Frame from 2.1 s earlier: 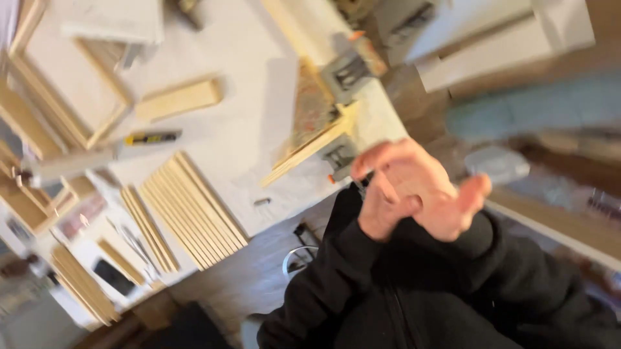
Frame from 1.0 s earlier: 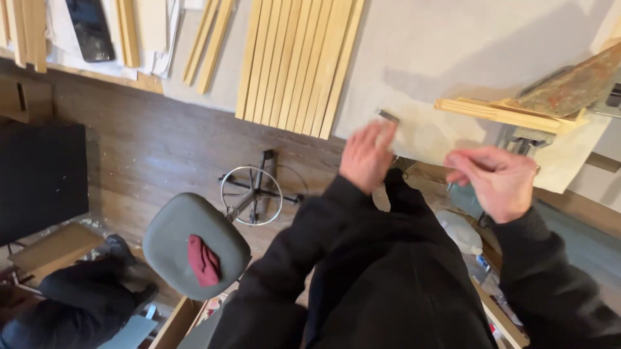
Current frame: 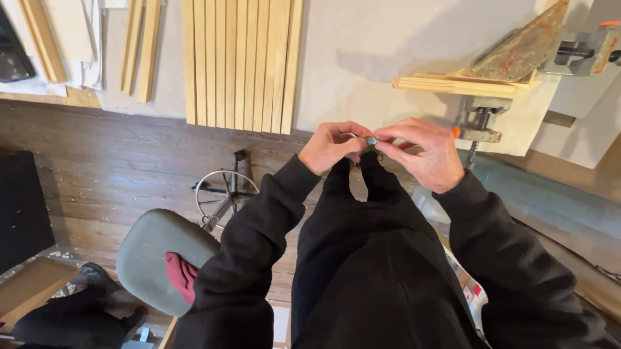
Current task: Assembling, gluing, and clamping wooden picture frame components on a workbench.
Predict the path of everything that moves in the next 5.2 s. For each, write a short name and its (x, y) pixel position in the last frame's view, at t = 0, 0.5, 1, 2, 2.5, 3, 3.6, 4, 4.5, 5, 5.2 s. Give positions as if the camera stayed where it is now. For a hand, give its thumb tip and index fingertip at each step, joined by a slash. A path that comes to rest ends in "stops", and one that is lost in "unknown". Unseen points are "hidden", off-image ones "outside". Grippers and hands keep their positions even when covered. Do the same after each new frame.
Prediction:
small metal strip of brad nails: (370, 141) (382, 161) (394, 174) (359, 96) stops
wooden-handled hammer: hidden hidden hidden hidden hidden hidden (610, 44) (597, 51) (585, 53) outside outside
left hand: (363, 142)/(370, 137) (378, 164)/(381, 161) (387, 171)/(393, 171) (522, 140)/(527, 130) (546, 100)/(554, 91) (542, 97)/(549, 91) (544, 92)/(549, 88) (548, 93)/(552, 89) (550, 92)/(552, 85) (553, 90)/(558, 87) (554, 92)/(559, 89)
right hand: (382, 147)/(379, 131) (390, 168)/(388, 154) (402, 175)/(404, 166) (529, 146)/(528, 137) unknown

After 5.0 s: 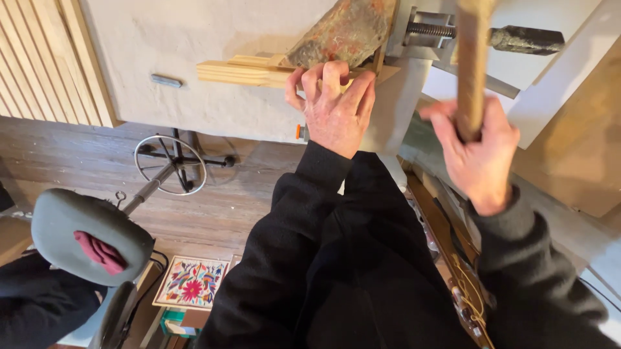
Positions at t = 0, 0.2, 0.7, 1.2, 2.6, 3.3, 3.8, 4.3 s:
wooden-handled hammer: (473, 63) (506, 89) (444, 139) (442, 143) (440, 141) (406, 127) (454, 123) (408, 128)
left hand: (371, 82)/(369, 79) (373, 84)/(371, 83) (374, 88)/(373, 83) (374, 91)/(373, 86) (373, 94)/(350, 30) (360, 86)/(348, 16) stops
right hand: (436, 109)/(456, 114) (452, 158)/(467, 161) (453, 197)/(464, 173) (448, 201)/(459, 176) (443, 207)/(457, 180) (420, 189)/(429, 186) (430, 190)/(439, 188) (428, 183)/(436, 176)

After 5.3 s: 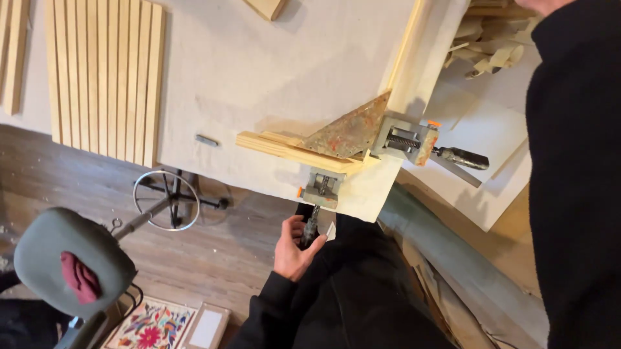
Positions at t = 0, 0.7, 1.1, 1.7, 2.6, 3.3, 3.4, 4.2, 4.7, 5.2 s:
mottled triangular stone slab: (354, 131) (354, 131) (354, 131) (354, 131) (354, 131) (348, 130) (347, 135) (300, 90) stops
L-shaped wooden frame piece: (330, 163) (330, 163) (330, 163) (330, 163) (330, 163) (330, 163) (330, 163) (351, 168) (200, 212) (42, 341)
metal corner clamp with black handles: (400, 139) (399, 142) (393, 151) (393, 139) (387, 146) stops
left hand: (322, 237)/(299, 218) (316, 225)/(309, 233) (314, 244)/(298, 235) (298, 222)/(307, 237) (304, 237)/(283, 215) (341, 162)/(314, 115) (341, 163)/(320, 115) (326, 184)/(325, 146) (96, 298)/(39, 293) outside
right hand: (488, 76)/(493, 60) (441, 164)/(452, 163) (472, 146)/(457, 182) (459, 170)/(467, 164) unknown

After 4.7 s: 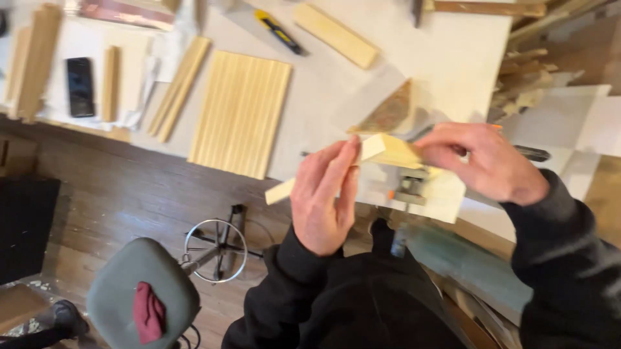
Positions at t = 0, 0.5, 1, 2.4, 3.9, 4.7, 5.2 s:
L-shaped wooden frame piece: (374, 150) (278, 233) (317, 279) (273, 253) hidden hidden hidden
pair of thin wooden strips: (180, 89) (180, 89) (180, 89) (180, 89) (180, 89) (180, 73) (176, 62)
left hand: (354, 167)/(353, 142) (291, 235)/(279, 205) (315, 264)/(313, 238) (281, 249)/(272, 225) (202, 164)/(191, 154) (180, 114)/(158, 97) (174, 107)/(163, 89)
right hand: (430, 149)/(415, 149) (316, 220)/(316, 194) (375, 270)/(350, 225) (320, 175)/(315, 145) (253, 179)/(252, 188) (274, 166)/(282, 157) (273, 175)/(278, 167)

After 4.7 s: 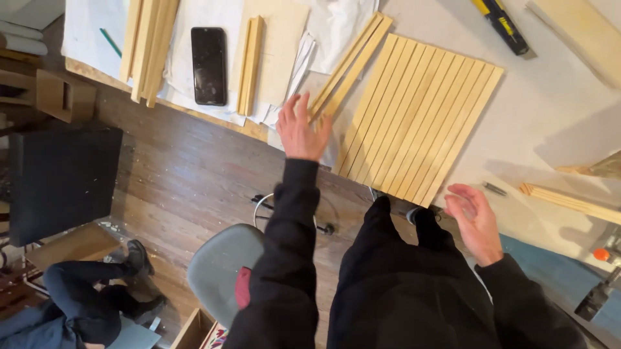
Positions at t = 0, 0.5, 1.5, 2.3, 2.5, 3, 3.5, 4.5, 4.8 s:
pair of thin wooden strips: (349, 68) (333, 46) (297, 77) stops
yellow and black utility knife: (502, 24) (502, 24) (502, 24) (502, 24) (502, 24) (502, 24) (502, 24) (502, 24) outside
left hand: (328, 117)/(307, 95) (310, 101)/(303, 77) (450, 195)/(446, 165) (444, 196)/(427, 164) (442, 196)/(425, 164) (426, 188)/(406, 158) (403, 180)/(384, 152) (491, 128)/(510, 100) (480, 10)/outside
right hand: (450, 199)/(453, 185) (446, 210)/(446, 197) (492, 235)/(480, 242) (490, 243)/(480, 237) (489, 243)/(479, 239) (486, 246)/(477, 241) (483, 246)/(473, 241) (548, 264)/(546, 259) outside

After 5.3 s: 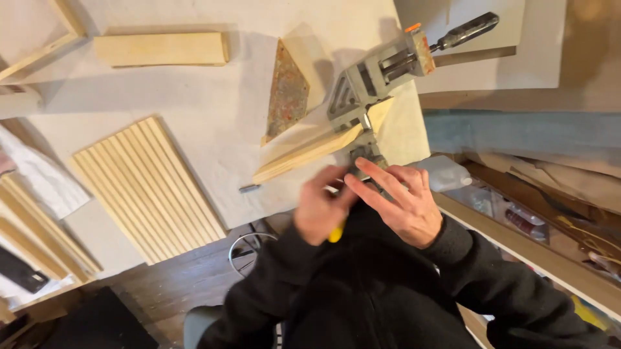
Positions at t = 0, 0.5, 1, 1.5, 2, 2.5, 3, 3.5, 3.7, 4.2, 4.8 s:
yellow and black utility knife: (344, 199) (434, 153) (413, 147) (413, 160) (419, 150) (419, 139) (424, 150) (422, 154) (429, 152) (430, 163) (387, 184)
left hand: (351, 182)/(348, 172) (385, 178)/(384, 153) (358, 149)/(354, 129) (358, 151)/(356, 128) (357, 150)/(356, 127) (357, 147)/(355, 127) (360, 147)/(358, 126) (364, 149)/(360, 126) (362, 147)/(361, 125) (361, 151)/(358, 128) (340, 198)/(340, 195)
right hand: (380, 198)/(356, 178) (409, 146)/(413, 133) (397, 126)/(399, 116) (397, 140)/(394, 130) (395, 134)/(397, 127) (398, 130)/(399, 122) (400, 127)/(401, 120) (403, 133)/(397, 121) (405, 134)/(401, 121) (407, 142)/(401, 134) (370, 184)/(370, 169)

